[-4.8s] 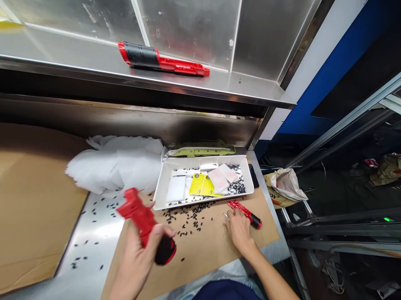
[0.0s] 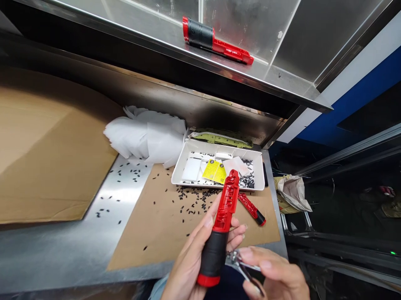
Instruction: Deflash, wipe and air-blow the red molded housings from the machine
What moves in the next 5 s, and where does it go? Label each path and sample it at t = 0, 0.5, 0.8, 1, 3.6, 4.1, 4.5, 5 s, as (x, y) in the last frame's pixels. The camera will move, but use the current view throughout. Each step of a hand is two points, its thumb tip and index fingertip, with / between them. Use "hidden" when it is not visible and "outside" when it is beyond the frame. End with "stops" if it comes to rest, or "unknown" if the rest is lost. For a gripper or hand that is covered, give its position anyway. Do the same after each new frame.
red housing with black grip: (251, 208) (251, 208) (251, 208) (251, 208) (209, 213) (208, 217) (202, 221) (210, 204)
metal nail clipper: (246, 271) (275, 267) (292, 265) (304, 263) hidden hidden hidden hidden

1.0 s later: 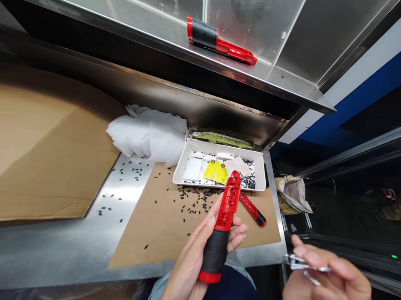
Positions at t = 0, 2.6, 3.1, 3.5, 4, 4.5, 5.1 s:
red housing with black grip: (222, 227) hidden hidden hidden hidden hidden (214, 227)
red housing with black grip: (253, 210) (212, 213) (211, 217) (205, 221) (212, 204) (214, 205) (184, 179)
right hand: (311, 284)/(317, 265) (246, 229)/(241, 234) (244, 228)/(238, 229) (244, 224)/(239, 232) (251, 239)/(225, 221) (239, 247)/(231, 241) (268, 228)/(258, 231)

